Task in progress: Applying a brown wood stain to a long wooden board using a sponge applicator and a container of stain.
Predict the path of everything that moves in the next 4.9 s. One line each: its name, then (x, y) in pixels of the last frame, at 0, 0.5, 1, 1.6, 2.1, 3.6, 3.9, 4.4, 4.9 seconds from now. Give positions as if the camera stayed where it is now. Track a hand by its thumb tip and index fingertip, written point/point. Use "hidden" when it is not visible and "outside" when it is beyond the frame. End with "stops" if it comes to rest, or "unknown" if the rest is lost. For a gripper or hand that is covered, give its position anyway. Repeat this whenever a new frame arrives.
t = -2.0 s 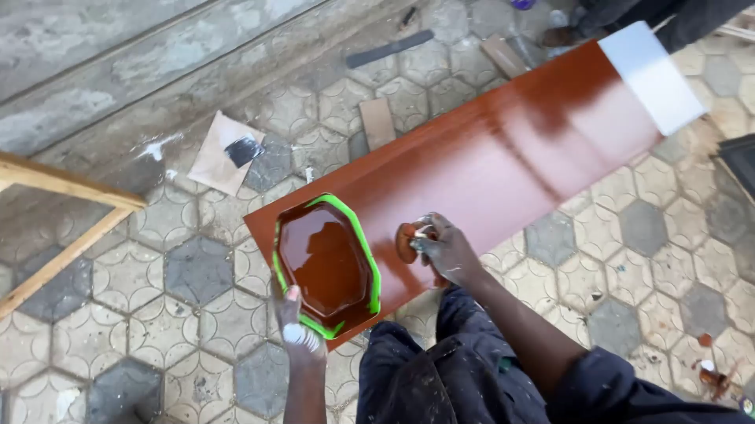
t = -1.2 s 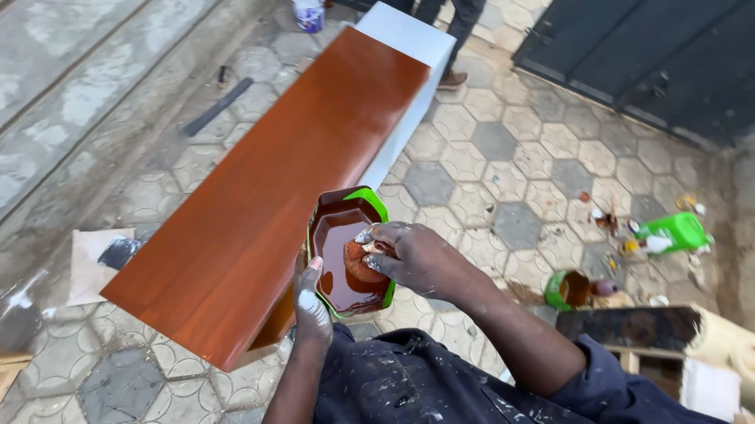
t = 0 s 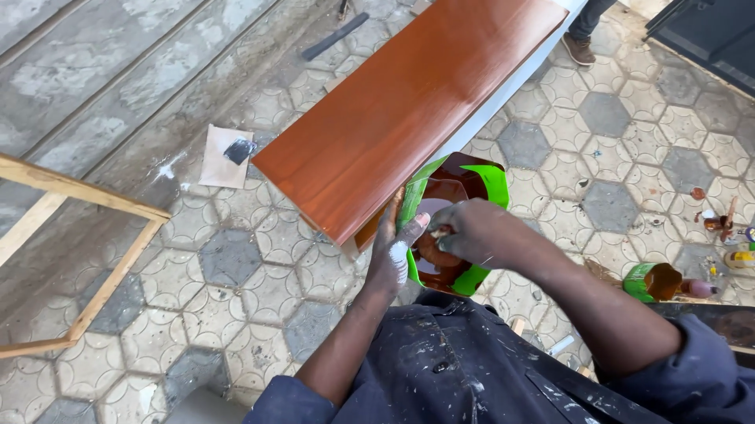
green plastic stain container: (454, 218) (399, 242) (401, 237) (401, 233) (400, 231) (374, 234) (361, 229) (353, 209) (307, 203)
brown-stained sponge applicator: (436, 246) (419, 297) (418, 283) (417, 283) (418, 263) (436, 226) (450, 214) (477, 182) (399, 200)
left hand: (430, 213)/(404, 188) (378, 239)/(356, 218) (379, 236)/(358, 212) (383, 233)/(358, 215) (376, 232)/(354, 213) (348, 240)/(336, 217) (334, 234)/(320, 217) (330, 222)/(333, 210) (287, 213)/(288, 206)
right hand: (445, 249)/(443, 241) (413, 284)/(409, 281) (416, 269)/(418, 271) (402, 256)/(412, 270) (418, 244)/(421, 253) (451, 224)/(440, 211) (462, 213)/(455, 204) (488, 181)/(488, 184) (400, 200)/(407, 195)

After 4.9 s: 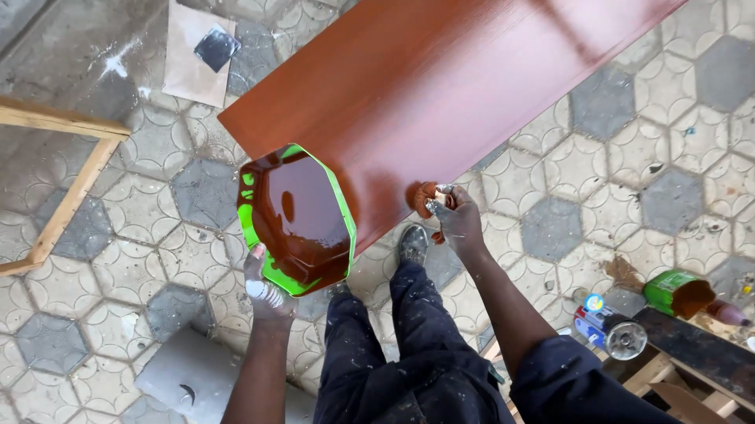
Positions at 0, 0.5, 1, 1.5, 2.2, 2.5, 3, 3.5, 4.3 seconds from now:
green plastic stain container: (296, 219) (279, 194) (341, 149) (315, 148) (347, 142) (323, 129) (294, 160) (323, 145) (346, 158)
brown-stained sponge applicator: (427, 199) (352, 247) (561, 80) (311, 264) (599, 60) (461, 136) (362, 204) (531, 77) (475, 178)
left hand: (264, 241)/(269, 217) (242, 218)/(248, 194) (307, 170)/(317, 144) (276, 169)/(286, 139) (314, 152)/(321, 129) (279, 142)/(289, 120) (255, 176)/(270, 153) (285, 158)/(295, 136) (305, 159)/(318, 137)
right hand: (429, 201)/(440, 192) (349, 250)/(347, 244) (572, 82)/(567, 68) (311, 276)/(316, 275) (607, 64)/(609, 51) (461, 140)/(462, 137) (362, 215)/(358, 209) (538, 67)/(547, 69) (487, 184)/(487, 180)

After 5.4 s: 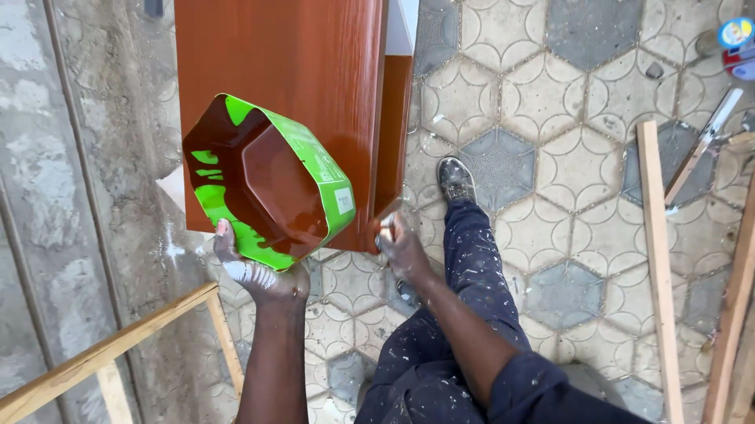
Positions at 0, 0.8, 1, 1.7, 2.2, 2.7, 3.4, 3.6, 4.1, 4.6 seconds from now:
green plastic stain container: (269, 183) (280, 220) (273, 234) (281, 357) outside outside outside outside (268, 385) (252, 242)
brown-stained sponge applicator: (382, 228) outside (389, 56) (399, 314) outside outside outside outside (403, 316) (350, 105)
left hand: (222, 227)/(227, 196) (239, 257)/(246, 223) (235, 277)/(239, 244) (235, 402)/(232, 358) outside/(280, 411) outside/(300, 410) outside outside/(268, 423) (221, 421)/(218, 357) (248, 282)/(238, 272)
right hand: (377, 238)/(381, 233) outside (387, 57)/(396, 66) (424, 325)/(411, 292) outside outside outside outside (402, 296)/(364, 274) (351, 105)/(350, 90)

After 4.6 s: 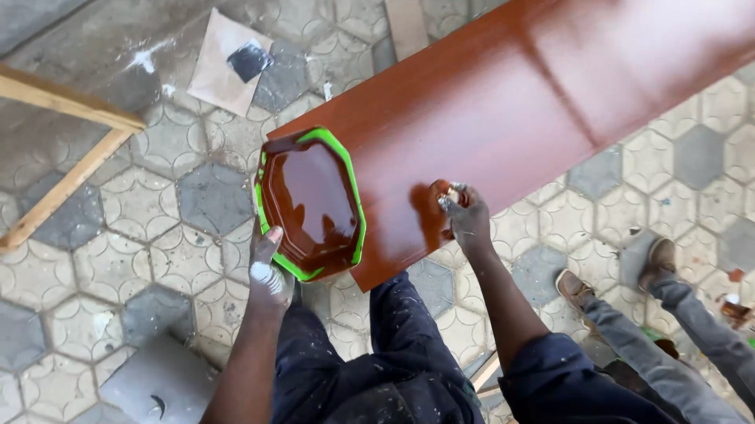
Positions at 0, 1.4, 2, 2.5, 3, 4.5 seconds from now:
green plastic stain container: (309, 205) (340, 118) (346, 119) (325, 134) (339, 133) (219, 205)
brown-stained sponge applicator: (440, 197) (312, 262) (443, 183) (486, 155) (305, 246) (293, 269)
left hand: (281, 230)/(268, 206) (309, 147)/(295, 128) (318, 153)/(318, 144) (300, 152)/(304, 138) (299, 179)/(291, 160) (197, 229)/(203, 189)
right hand: (441, 199)/(449, 190) (314, 268)/(315, 259) (456, 186)/(450, 188) (502, 169)/(497, 164) (325, 254)/(323, 247) (282, 267)/(294, 257)

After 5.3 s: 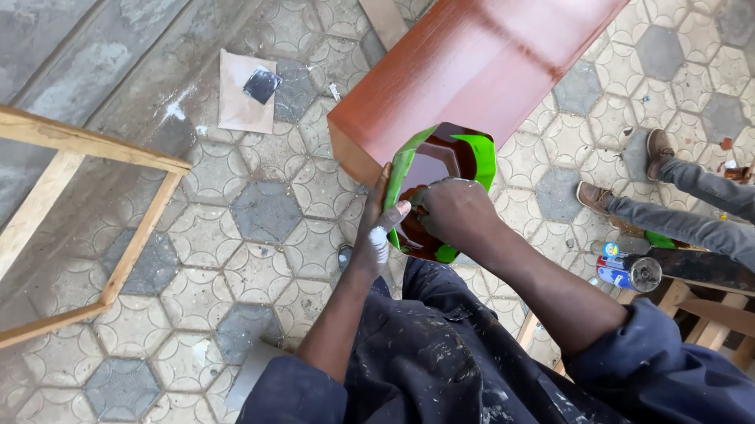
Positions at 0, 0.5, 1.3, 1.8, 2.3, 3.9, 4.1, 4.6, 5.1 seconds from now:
green plastic stain container: (440, 188) (455, 197) (446, 191) (428, 185) (360, 200) (353, 203) (352, 201) (350, 226) (369, 258)
brown-stained sponge applicator: (421, 210) (442, 223) (453, 235) (434, 245) (456, 187) hidden (435, 187) (416, 191) (439, 188)
left hand: (410, 199)/(391, 158) (433, 204)/(412, 164) (421, 195)/(399, 162) (405, 192)/(382, 159) (340, 218)/(323, 192) (334, 229)/(318, 212) (336, 222)/(326, 207) (351, 253)/(337, 242) (376, 300)/(356, 292)
right hand: (429, 217)/(436, 215) (444, 217)/(436, 208) (452, 213)/(459, 219) (430, 225)/(427, 234) (464, 184)/(464, 181) (396, 252)/(400, 252) (439, 190)/(445, 190) (429, 187)/(428, 187) (441, 189)/(442, 183)

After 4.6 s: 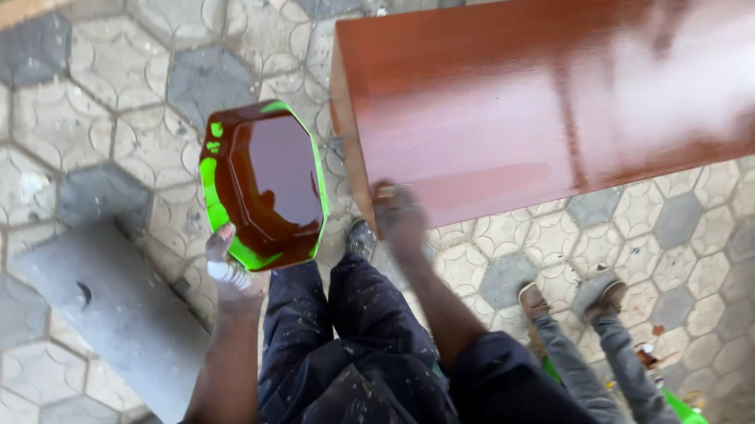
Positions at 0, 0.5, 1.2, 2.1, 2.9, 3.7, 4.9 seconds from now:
green plastic stain container: (264, 186) (283, 228) (245, 242) (270, 227) (313, 321) (327, 337) (341, 199)
brown-stained sponge applicator: (383, 196) (409, 210) hidden (367, 138) (465, 326) (501, 378) (391, 235)
left hand: (236, 222)/(234, 194) (257, 279)/(243, 254) (233, 283)/(210, 257) (252, 271)/(229, 243) (280, 363)/(246, 305) (285, 386)/(265, 326) (292, 215)/(309, 180)
right hand: (400, 201)/(399, 201) (410, 212)/(416, 208) (406, 216)/(403, 217) (365, 145)/(368, 141) (478, 330)/(484, 322) (511, 389)/(516, 370) (388, 229)/(393, 232)

